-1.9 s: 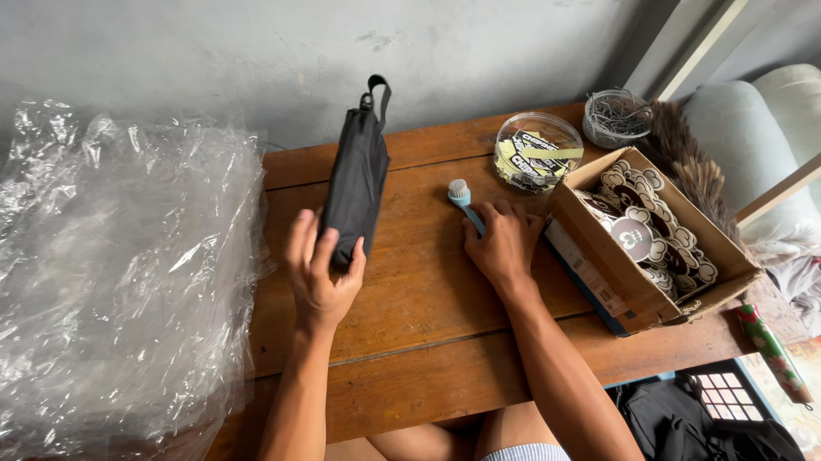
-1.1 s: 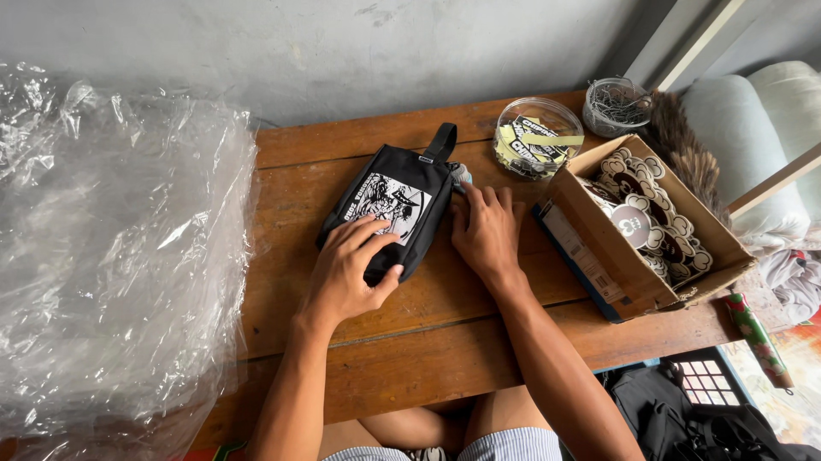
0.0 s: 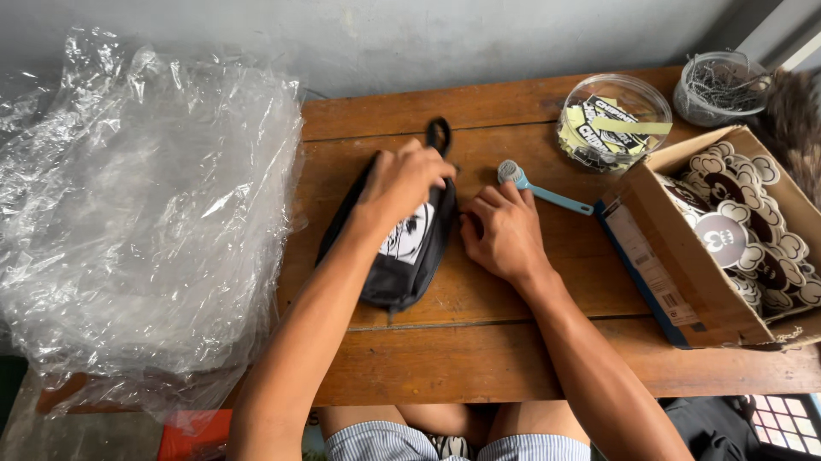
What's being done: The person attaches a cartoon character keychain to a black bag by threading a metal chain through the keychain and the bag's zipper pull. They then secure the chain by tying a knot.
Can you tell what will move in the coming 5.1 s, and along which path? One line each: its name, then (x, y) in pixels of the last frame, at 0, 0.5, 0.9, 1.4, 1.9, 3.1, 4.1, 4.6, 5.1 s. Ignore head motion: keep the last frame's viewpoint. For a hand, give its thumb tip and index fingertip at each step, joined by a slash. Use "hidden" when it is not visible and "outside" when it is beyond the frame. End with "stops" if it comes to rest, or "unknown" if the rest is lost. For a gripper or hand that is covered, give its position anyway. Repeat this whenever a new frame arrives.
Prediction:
black zip pouch with white print: (391, 234) (379, 200) (372, 180) (405, 196) (394, 182) (371, 175) (358, 184) stops
left hand: (441, 179)/(449, 182) (412, 147)/(402, 116) (406, 213)/(402, 174) (393, 221)/(410, 188) (371, 206)/(382, 175) (371, 200)/(378, 174) unknown
right hand: (462, 221)/(466, 213) (418, 273)/(427, 271) (438, 229)/(434, 217) (410, 260)/(434, 200) (463, 208)/(460, 197) (520, 205)/(515, 186) (752, 90)/(754, 67) (720, 101)/(714, 97) (724, 100)/(716, 100)

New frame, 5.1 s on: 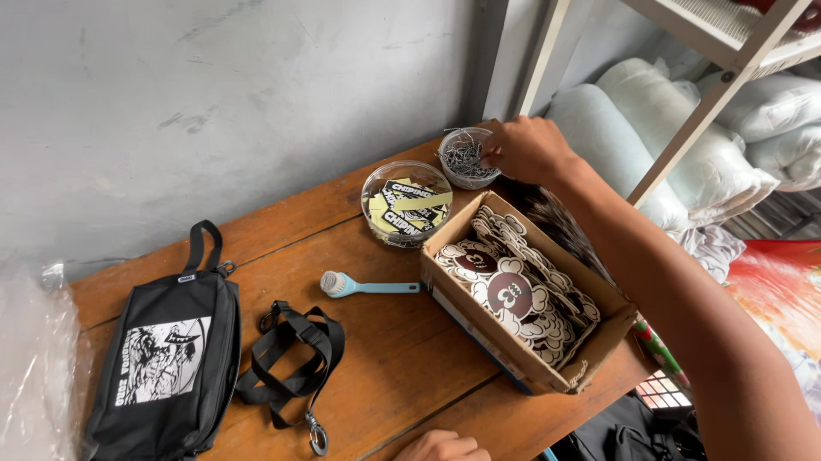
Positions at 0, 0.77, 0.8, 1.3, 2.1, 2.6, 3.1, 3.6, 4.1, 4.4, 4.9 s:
brown and white cartoon skull tag: (509, 295) (509, 295) (509, 295) (507, 244) (219, 370) (229, 365) (229, 366) (241, 379) (224, 380) (244, 371) (247, 366)
thin grey tag chain: hidden (523, 153) (517, 158) hidden hidden (209, 410) (232, 376) (224, 404) (228, 406) (237, 396) (244, 396)
right hand: (488, 156)/(483, 157) (547, 160)/(541, 189) (534, 205)/(537, 200) (526, 252)/(551, 223) (267, 349)/(273, 353) (241, 375)/(266, 379) (253, 366)/(280, 369) (232, 399)/(232, 393) (237, 405)/(249, 404) (245, 392)/(257, 397) (252, 395)/(263, 400)

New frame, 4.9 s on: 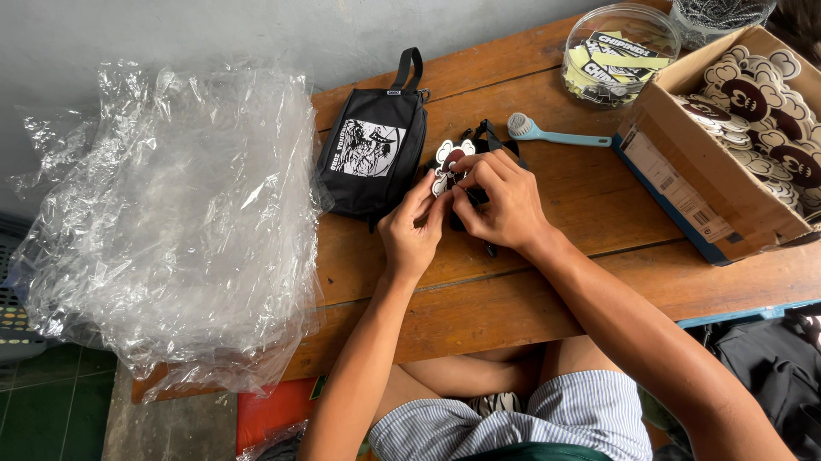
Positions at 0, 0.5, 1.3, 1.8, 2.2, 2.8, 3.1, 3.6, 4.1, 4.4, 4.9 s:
thin grey tag chain: (452, 183) (456, 180) (460, 175) (456, 182) (454, 182) (460, 173) (465, 169) (464, 163) (449, 172) (445, 185) (447, 192)
left hand: (446, 195)/(434, 171) (446, 196)/(433, 174) (450, 195)/(436, 176) (448, 196)/(438, 178) (446, 195)/(438, 178) (444, 194)/(436, 179) (444, 193)/(435, 177) (444, 193)/(436, 178) (436, 191)/(429, 174) (439, 188)/(433, 166) (443, 196)/(450, 192)
right hand: (456, 184)/(465, 190) (460, 179)/(469, 185) (465, 177)/(473, 184) (458, 183)/(467, 188) (455, 181)/(464, 184) (464, 170)/(470, 174) (469, 167)/(475, 172) (478, 161)/(475, 166) (457, 173)/(453, 170) (456, 184)/(454, 182) (451, 189)/(455, 192)

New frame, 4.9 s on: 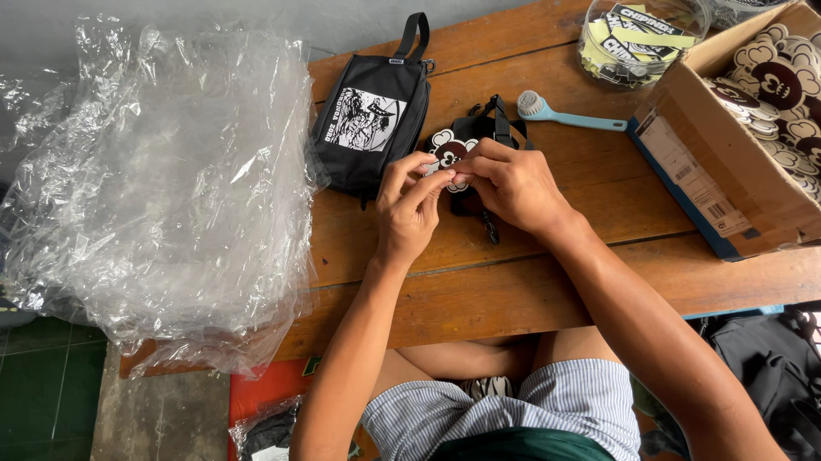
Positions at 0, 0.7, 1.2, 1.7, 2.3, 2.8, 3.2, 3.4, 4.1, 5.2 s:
brown and white cartoon skull tag: (450, 156) (451, 159) (450, 156) (450, 159) (446, 156) (441, 156) (439, 160) (434, 156) (424, 166) (423, 174)
thin grey tag chain: (450, 173) (463, 147) (427, 176) (431, 175) (441, 183) (445, 180) (449, 192) (445, 181) (447, 181) (463, 165)
left hand: (446, 176)/(454, 173) (407, 173)/(405, 160) (409, 163)/(423, 157) (403, 163)/(419, 165) (445, 188)/(451, 203) (444, 183)/(454, 192) (444, 181)/(454, 188) (443, 181)/(454, 189) (444, 178)/(455, 185) (450, 182)/(459, 185)
right hand: (454, 170)/(458, 173) (472, 149)/(463, 152) (439, 183)/(427, 184) (452, 166)/(438, 138) (445, 181)/(448, 189) (444, 184)/(438, 167) (471, 150)/(469, 138) (441, 179)/(437, 170) (447, 184)/(450, 176) (476, 141)/(477, 140)

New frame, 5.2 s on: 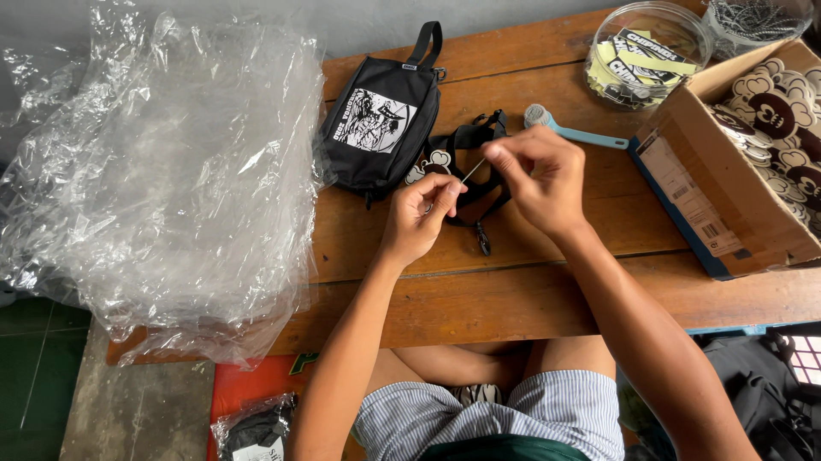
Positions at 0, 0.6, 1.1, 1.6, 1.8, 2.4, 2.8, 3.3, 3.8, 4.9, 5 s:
brown and white cartoon skull tag: (432, 177) (436, 176) (439, 174) (437, 176) (438, 181) (433, 181) (433, 182) (432, 183) (443, 186) (453, 181) (453, 178)
thin grey tag chain: (472, 170) (505, 150) (467, 177) (453, 183) (460, 169) (453, 183) (447, 175) (441, 166) (459, 171) stops
left hand: (458, 186)/(467, 190) (459, 186)/(465, 194) (453, 188)/(451, 195) (443, 185)/(444, 190) (429, 177)/(432, 180) (452, 183)/(452, 174) (418, 169)/(416, 152) (408, 162)/(408, 154) (440, 180)/(416, 176) (449, 184)/(446, 173) (449, 185)/(446, 173)
right hand: (487, 148)/(488, 147) (563, 101)/(560, 99) (461, 181)/(459, 152) (465, 183)/(466, 184) (472, 169)/(472, 166) (453, 181)/(452, 186) (457, 175)/(454, 183) (468, 173)/(462, 178) (472, 170)/(468, 175) (465, 172)/(468, 174) (465, 172)/(468, 174)

